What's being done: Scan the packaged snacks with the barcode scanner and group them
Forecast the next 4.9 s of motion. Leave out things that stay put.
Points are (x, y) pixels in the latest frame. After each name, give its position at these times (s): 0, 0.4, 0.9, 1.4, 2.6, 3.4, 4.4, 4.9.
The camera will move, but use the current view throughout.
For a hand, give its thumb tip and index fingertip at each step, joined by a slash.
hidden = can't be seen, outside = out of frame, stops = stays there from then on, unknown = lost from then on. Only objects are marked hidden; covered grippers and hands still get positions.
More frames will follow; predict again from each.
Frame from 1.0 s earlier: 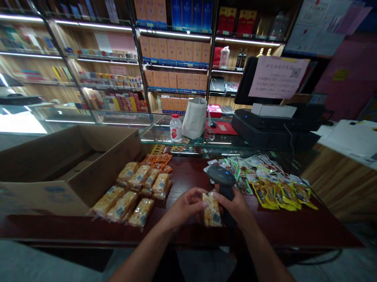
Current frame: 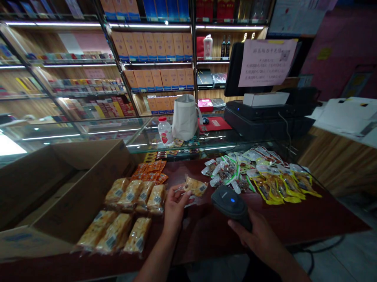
black handheld barcode scanner: (232, 206) (232, 207) (263, 200) (306, 203) (268, 203) (240, 202) (238, 199) (228, 209)
clear-wrapped golden pastry: (195, 186) (196, 185) (211, 187) (254, 200) stops
clear-wrapped golden pastry: hidden hidden hidden hidden hidden (200, 209) (207, 198) (194, 188)
left hand: (192, 192)/(183, 189) (192, 191)/(184, 188) (207, 184)/(200, 182) (250, 192)/(243, 189) (140, 199)/(143, 182) (204, 224)/(194, 184) (199, 198)/(198, 195) (187, 191)/(184, 185)
right hand: (228, 220)/(227, 210) (229, 219)/(226, 207) (258, 208)/(260, 220) (295, 208)/(290, 212) (264, 214)/(266, 225) (231, 218)/(235, 220) (230, 213)/(234, 214) (223, 223)/(222, 210)

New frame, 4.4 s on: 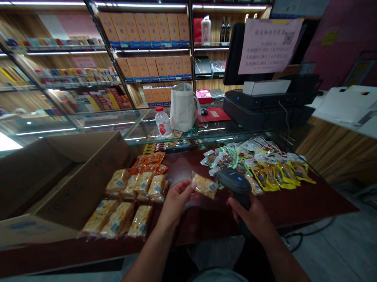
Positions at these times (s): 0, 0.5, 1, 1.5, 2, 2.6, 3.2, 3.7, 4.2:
black handheld barcode scanner: (236, 186) (225, 196) (232, 196) (269, 191) (275, 190) (259, 191) (242, 191) (217, 173) (212, 159)
clear-wrapped golden pastry: (205, 186) (192, 176) (201, 177) (232, 187) (239, 187) stops
clear-wrapped golden pastry: (117, 182) (117, 182) (117, 182) (117, 182) (117, 182) (119, 181) (121, 180) (203, 184) (194, 164)
left hand: (198, 186)/(196, 184) (186, 179)/(183, 175) (194, 178)/(191, 174) (230, 180)/(226, 183) (235, 179)/(234, 178) (136, 180)/(135, 168) (124, 185)/(130, 161) (207, 193)/(198, 158) (194, 164)/(193, 165)
right hand: (228, 199)/(232, 200) (221, 208)/(220, 197) (229, 207)/(226, 199) (261, 198)/(266, 209) (266, 198)/(270, 212) (253, 203)/(258, 214) (236, 204)/(241, 209) (209, 189)/(216, 180) (205, 168)/(210, 167)

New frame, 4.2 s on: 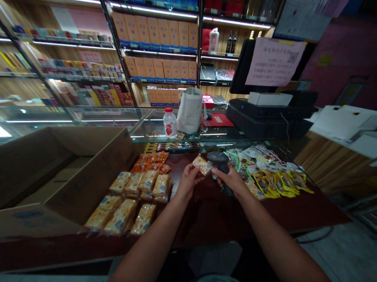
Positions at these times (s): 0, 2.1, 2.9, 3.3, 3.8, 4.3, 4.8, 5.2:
black handheld barcode scanner: (219, 161) (260, 174) (312, 184) (313, 187) (300, 185) (290, 188) (268, 193) (275, 195)
clear-wrapped golden pastry: (202, 164) hidden (258, 174) stops
clear-wrapped golden pastry: (161, 186) (161, 186) (161, 186) (161, 186) (163, 184) (164, 183) (247, 193) (254, 198)
right hand: (212, 170)/(216, 169) (256, 181)/(254, 186) (305, 188)/(297, 193) (306, 190)/(299, 197) (291, 191)/(288, 197) (282, 196)/(279, 198) (257, 205)/(261, 202) (260, 207)/(264, 200)

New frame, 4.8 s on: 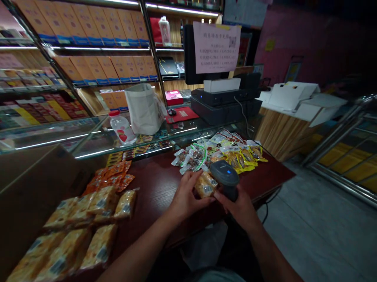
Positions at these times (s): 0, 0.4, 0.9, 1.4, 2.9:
black handheld barcode scanner: (225, 178) (234, 177) (239, 182) (238, 196) (240, 190)
clear-wrapped golden pastry: (206, 185) (214, 187) (204, 179) (200, 179) (204, 174)
left hand: (212, 200)/(206, 171) (206, 185)/(206, 175) (199, 178)/(198, 176) (195, 178)/(196, 175) (199, 169)/(199, 170)
right hand: (215, 193)/(221, 189) (221, 194)/(227, 185) (232, 192)/(235, 198) (234, 210)/(241, 216) (236, 202)/(244, 212)

